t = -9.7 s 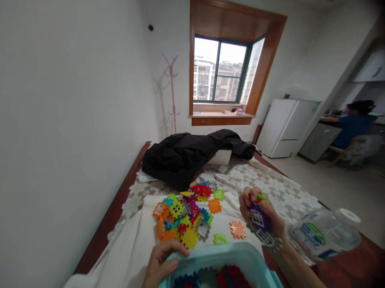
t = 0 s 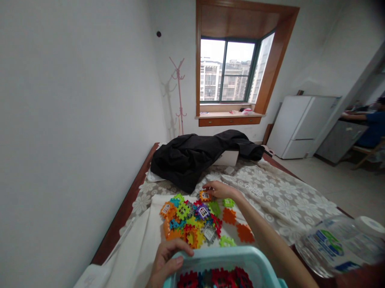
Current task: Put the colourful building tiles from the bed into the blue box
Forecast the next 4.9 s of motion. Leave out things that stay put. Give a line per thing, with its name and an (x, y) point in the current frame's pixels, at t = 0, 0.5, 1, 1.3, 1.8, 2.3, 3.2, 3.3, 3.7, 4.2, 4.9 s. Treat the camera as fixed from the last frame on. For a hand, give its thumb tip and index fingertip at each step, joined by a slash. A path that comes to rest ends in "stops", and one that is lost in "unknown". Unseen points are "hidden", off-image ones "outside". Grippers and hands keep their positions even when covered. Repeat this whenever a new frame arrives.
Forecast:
light blue plastic box: (220, 270) (220, 270) (220, 269) (221, 268) (221, 269) (221, 270) (221, 277) (221, 277) (221, 276) (220, 279) (221, 286)
orange window tile with small bunch of tiles: (205, 196) (204, 193) (202, 186) (201, 188) (200, 190) (198, 191) (201, 188) (201, 187) (203, 187) (200, 209) outside
right hand: (208, 193)/(202, 191) (209, 193)/(208, 191) (211, 188)/(208, 186) (201, 191)/(198, 183) (202, 193)/(201, 191) (199, 197)/(197, 190) (198, 194)/(200, 177) (199, 193)/(200, 177) (198, 191)/(203, 187) (201, 186)/(211, 185) (232, 200)/(228, 194)

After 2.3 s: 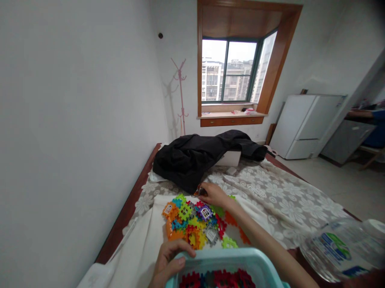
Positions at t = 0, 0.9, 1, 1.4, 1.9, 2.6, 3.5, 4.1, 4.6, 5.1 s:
light blue plastic box: (223, 271) (223, 279) (223, 279) (223, 278) (222, 281) (223, 287) outside outside outside (223, 287)
orange window tile with small bunch of tiles: (199, 192) (202, 188) (202, 188) (204, 188) (200, 206) outside stops
stack of green and multicoloured tiles: (230, 202) (230, 202) (230, 202) (230, 202) (230, 202) (228, 201) (209, 196) (218, 212) (219, 205) (207, 210)
right hand: (200, 198)/(199, 191) (200, 195)/(201, 177) (200, 193)/(202, 177) (200, 192)/(204, 188) (202, 187)/(213, 186) (233, 201)/(230, 195) (208, 202)/(210, 197) (227, 221)/(215, 214) (222, 215)/(216, 206) (209, 219)/(207, 212)

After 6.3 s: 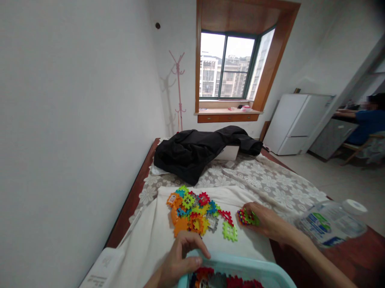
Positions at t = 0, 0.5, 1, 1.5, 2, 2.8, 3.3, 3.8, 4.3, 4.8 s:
light blue plastic box: (232, 274) (233, 276) (233, 281) (233, 282) (242, 282) (242, 282) (234, 272) (238, 272) stops
stack of green and multicoloured tiles: (248, 217) (235, 232) (233, 235) (226, 210) (231, 204) hidden hidden hidden hidden hidden
bunch of yellow, grey and blue tiles: hidden hidden hidden hidden (202, 222) (202, 225) (213, 218) (217, 222) (222, 218) (216, 220)
left hand: (201, 264)/(203, 256) (200, 266)/(203, 259) (202, 264)/(206, 258) (201, 263)/(205, 258) (209, 270)/(213, 266) (204, 269)/(210, 274) (195, 255)/(196, 251) (198, 256)/(200, 252) stops
right hand: (248, 223)/(245, 214) (240, 242)/(239, 234) (235, 246)/(230, 236) (225, 216)/(226, 210) (231, 212)/(233, 205) (207, 238)/(199, 220) (217, 225)/(213, 213) (215, 236)/(210, 221) (219, 228)/(219, 220) (223, 232)/(212, 221)

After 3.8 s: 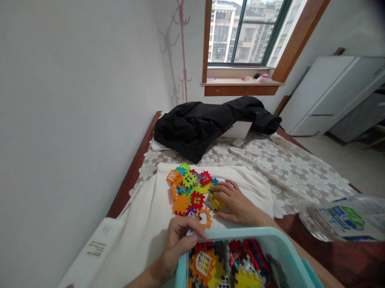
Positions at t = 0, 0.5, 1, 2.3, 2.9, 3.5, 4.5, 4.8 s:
light blue plastic box: (238, 261) (238, 260) (238, 260) (239, 262) (239, 261) (245, 264) (240, 280) (247, 274)
bunch of yellow, grey and blue tiles: (217, 201) (224, 198) (217, 199) (221, 186) (228, 186) (223, 192) (216, 248) (211, 287)
left hand: (194, 239)/(197, 235) (195, 238)/(199, 236) (195, 238)/(199, 234) (195, 239)/(200, 236) (195, 240)/(199, 236) (198, 248)/(204, 247) (205, 256)/(210, 248) (204, 259)/(214, 254)
right hand: (215, 215)/(211, 200) (219, 208)/(220, 200) (223, 211)/(212, 201) (221, 194)/(219, 186) (229, 192)/(227, 184) (219, 200)/(216, 188) unknown

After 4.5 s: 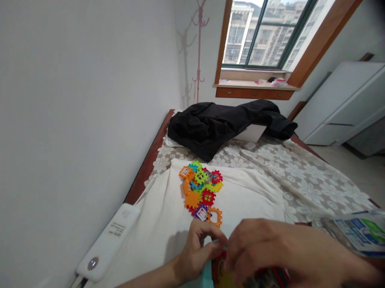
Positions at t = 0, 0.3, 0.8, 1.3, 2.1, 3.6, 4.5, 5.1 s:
light blue plastic box: (253, 272) (260, 268) (261, 267) (262, 263) (260, 263) (260, 262) (264, 267) (266, 269)
bunch of yellow, grey and blue tiles: (226, 241) (223, 275) (223, 275) (223, 275) hidden hidden hidden hidden
solid orange tiles: (192, 199) (191, 199) (191, 186) (200, 179) (226, 271) stops
stack of lime green and red lattice tiles: hidden hidden (194, 201) (194, 201) (195, 201) (206, 204) (225, 212) (228, 208)
left hand: (219, 246)/(222, 241) (218, 249)/(225, 246) (220, 252)/(229, 253) (220, 255)/(228, 253) (217, 248)/(226, 247) (218, 249)/(226, 248) (216, 248)/(224, 247) (216, 246)/(223, 245)

